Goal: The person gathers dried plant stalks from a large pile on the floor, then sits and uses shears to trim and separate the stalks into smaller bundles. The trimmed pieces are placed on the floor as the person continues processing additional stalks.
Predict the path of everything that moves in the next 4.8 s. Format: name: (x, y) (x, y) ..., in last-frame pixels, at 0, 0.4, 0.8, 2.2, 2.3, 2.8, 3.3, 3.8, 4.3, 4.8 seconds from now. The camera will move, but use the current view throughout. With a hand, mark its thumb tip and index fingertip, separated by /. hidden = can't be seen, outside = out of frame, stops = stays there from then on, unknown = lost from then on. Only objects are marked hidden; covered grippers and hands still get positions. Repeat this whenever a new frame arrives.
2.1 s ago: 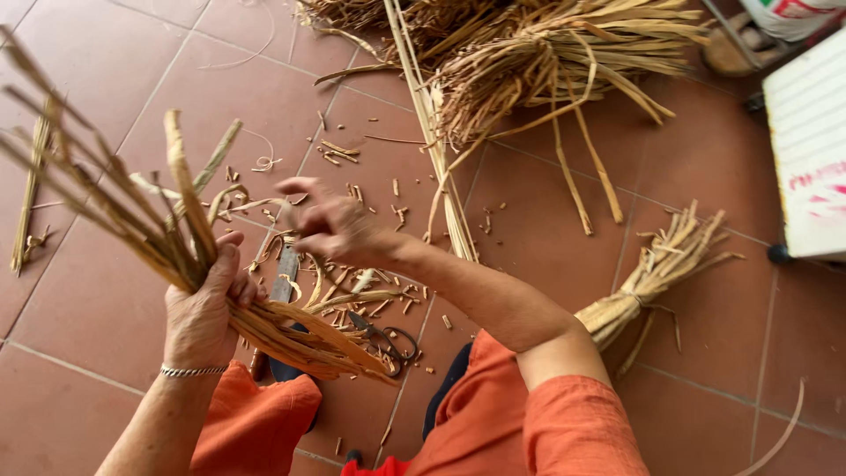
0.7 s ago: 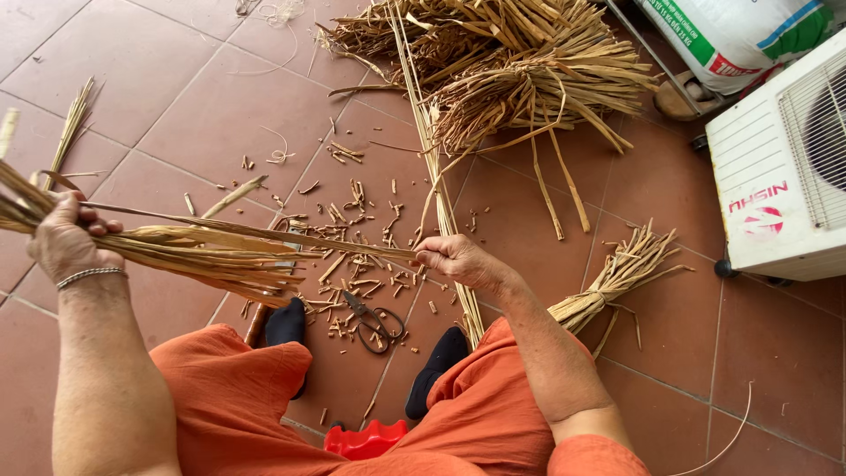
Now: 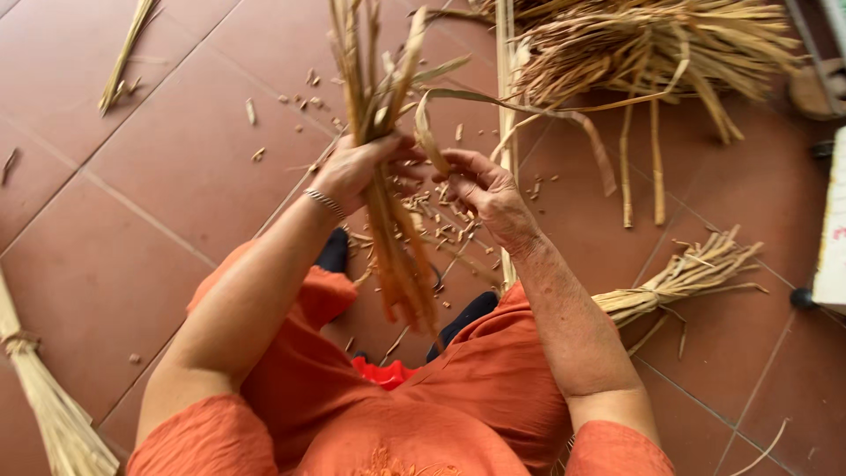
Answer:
loose bunch of dried stalks: (377, 165) (362, 153) (328, 166) (294, 155) (319, 139) (389, 160) (216, 53) (160, 367) (169, 376) (173, 381)
left hand: (394, 134)/(405, 140) (364, 98)/(379, 103) (301, 78)/(300, 102) (131, 19)/(183, 53) (197, 26)/(240, 58) (422, 159)/(416, 161) outside (186, 365)/(177, 376) (206, 385)/(191, 399) (195, 371)/(193, 375)
right hand: (456, 177)/(444, 155) (424, 211)/(414, 214) (426, 224)/(415, 228) (397, 244)/(391, 234) (410, 226)/(405, 214) (382, 205)/(385, 193) (369, 218)/(356, 189) (406, 192)/(406, 177) (383, 205)/(390, 186) (378, 228)/(383, 218)

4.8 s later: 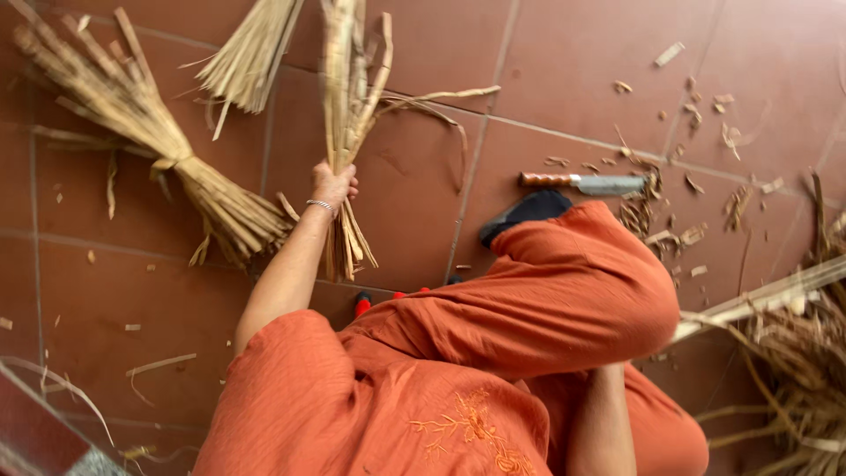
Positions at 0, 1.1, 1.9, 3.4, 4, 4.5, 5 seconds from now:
loose bunch of dried stalks: (340, 139) (699, 84) (729, 162) (734, 187) (753, 193) (748, 243) (762, 218)
black metal shears: hidden (560, 294) (656, 343) (624, 325) (665, 341) (696, 351) (641, 324)
left hand: (359, 156)/(352, 154) (678, 124)/(682, 113) (722, 197)/(719, 189) (728, 220)/(710, 218) (743, 227)/(730, 222) (712, 269)/(699, 264) (717, 245)/(717, 242)
right hand: (581, 281)/(584, 272) (533, 288)/(560, 284) (673, 319)/(629, 255) (614, 264)/(591, 251) (657, 280)/(642, 247) (693, 280)/(679, 261) (595, 284)/(593, 271)

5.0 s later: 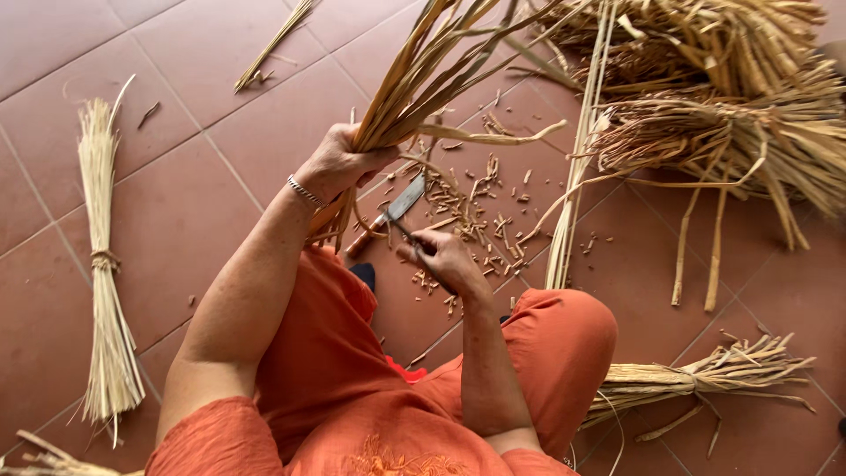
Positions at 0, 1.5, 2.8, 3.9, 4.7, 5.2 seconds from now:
loose bunch of dried stalks: (390, 119) (447, 160) (455, 170) (451, 158) (450, 149) (450, 157)
black metal shears: (412, 238) (556, 203) stops
left hand: (398, 154)/(402, 152) (412, 171)/(419, 161) (424, 201)/(429, 189) (413, 175)/(415, 166) (408, 166)/(413, 152) (408, 171)/(414, 157)
right hand: (395, 248)/(400, 242) (538, 200)/(562, 183) (563, 198)/(534, 190) (546, 197)/(551, 180) (549, 189)/(540, 182) (565, 192)/(535, 192)

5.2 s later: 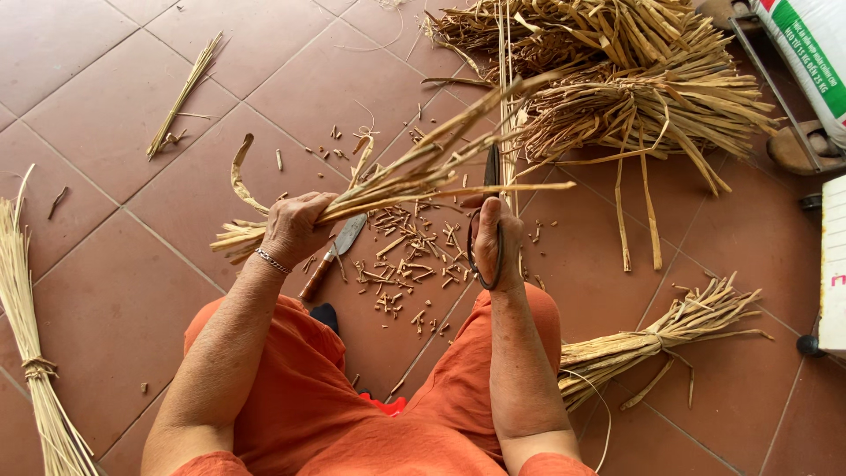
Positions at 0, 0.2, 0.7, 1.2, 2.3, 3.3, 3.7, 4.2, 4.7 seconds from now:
loose bunch of dried stalks: (381, 188) (375, 182) (381, 190) (380, 188) (381, 220) (365, 227) (349, 192) (340, 172) (336, 167)
black metal shears: (489, 212) (487, 213) (490, 210) (492, 209) (544, 205) (530, 211) (549, 214) (529, 210) (462, 216)
left hand: (342, 210)/(344, 196) (335, 206)/(339, 192) (343, 215)/(342, 198) (343, 214)/(343, 198) (335, 232)/(344, 215) (325, 231)/(334, 217) (332, 215)/(324, 210) (338, 216)/(341, 205) (334, 194)/(345, 215)
right hand: (493, 201)/(469, 204) (490, 201)/(466, 200) (483, 199)/(470, 209) (482, 198)/(474, 192) (549, 187)/(527, 180) (513, 196)/(531, 195) (564, 191)/(529, 199) (547, 190)/(507, 187) (468, 202)/(436, 205)

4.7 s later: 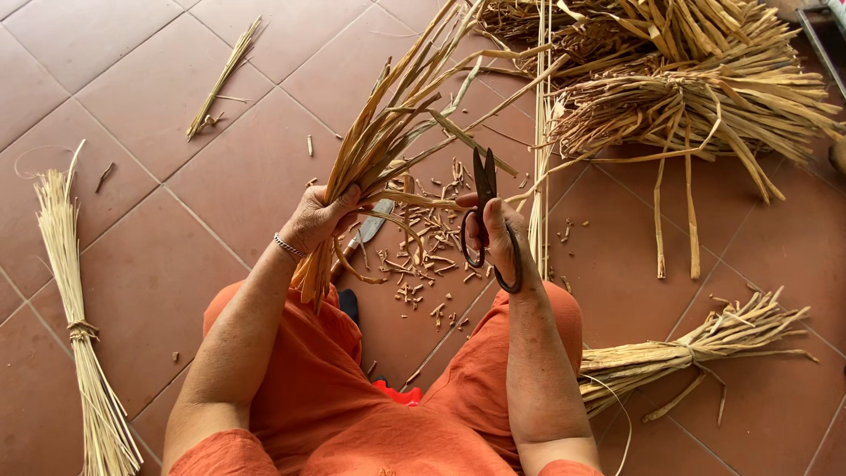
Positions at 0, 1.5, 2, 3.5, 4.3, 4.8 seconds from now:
loose bunch of dried stalks: (364, 159) (390, 187) (402, 197) (399, 203) (297, 159) (290, 156)
black metal shears: (489, 216) (521, 207) (510, 210) (509, 205) (493, 222) (470, 239)
left hand: (359, 186)/(369, 208) (363, 226)/(368, 217) (370, 234)/(372, 217) (373, 234)/(374, 219) (310, 145)/(327, 165) (307, 136)/(323, 140)
right hand: (496, 203)/(462, 203) (505, 193)/(501, 182) (499, 196)/(484, 196) (503, 190)/(484, 190) (473, 215)/(475, 212) (452, 244)/(471, 231)

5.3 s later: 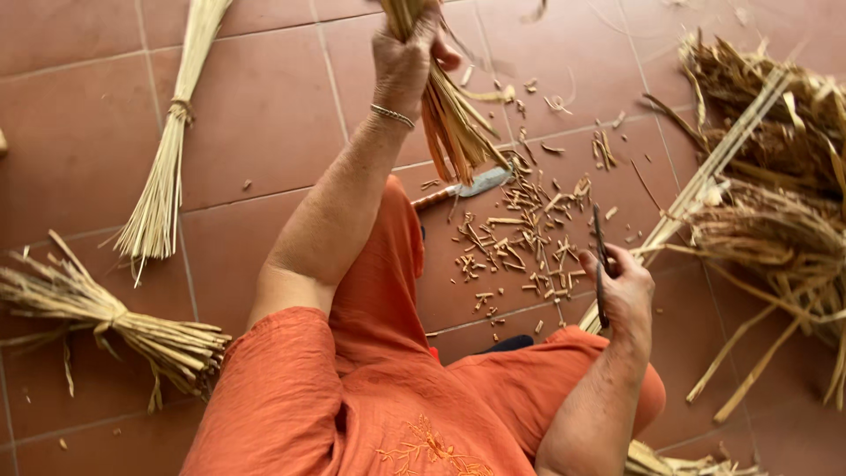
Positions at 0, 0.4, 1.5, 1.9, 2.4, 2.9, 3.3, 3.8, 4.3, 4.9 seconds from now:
loose bunch of dried stalks: (420, 46) (196, 70) (188, 209) (239, 202) stops
black metal shears: (601, 262) (586, 241) (502, 296) (479, 311) (475, 291) (481, 278) (488, 295) stops
tied bundle of dried stalks: (674, 464) (674, 464) (674, 464) (674, 464) (674, 464) (674, 464) (674, 464) outside outside outside
left hand: outside/(446, 1) (230, 47)/(199, 4) (260, 267)/(229, 235) (253, 277)/(223, 259) (306, 125)/(314, 119) (483, 197)/(491, 194) (441, 136)/(438, 135) (437, 137)/(434, 136) (482, 170)/(483, 169) (597, 205)/(624, 125)
right hand: (575, 250)/(597, 242) (572, 233)/(591, 225) (494, 266)/(507, 258) (468, 292)/(490, 292) (463, 276)/(479, 282) (454, 274)/(475, 279) (624, 247)/(629, 241) (605, 437)/outside (653, 471)/outside (743, 237)/(780, 231)

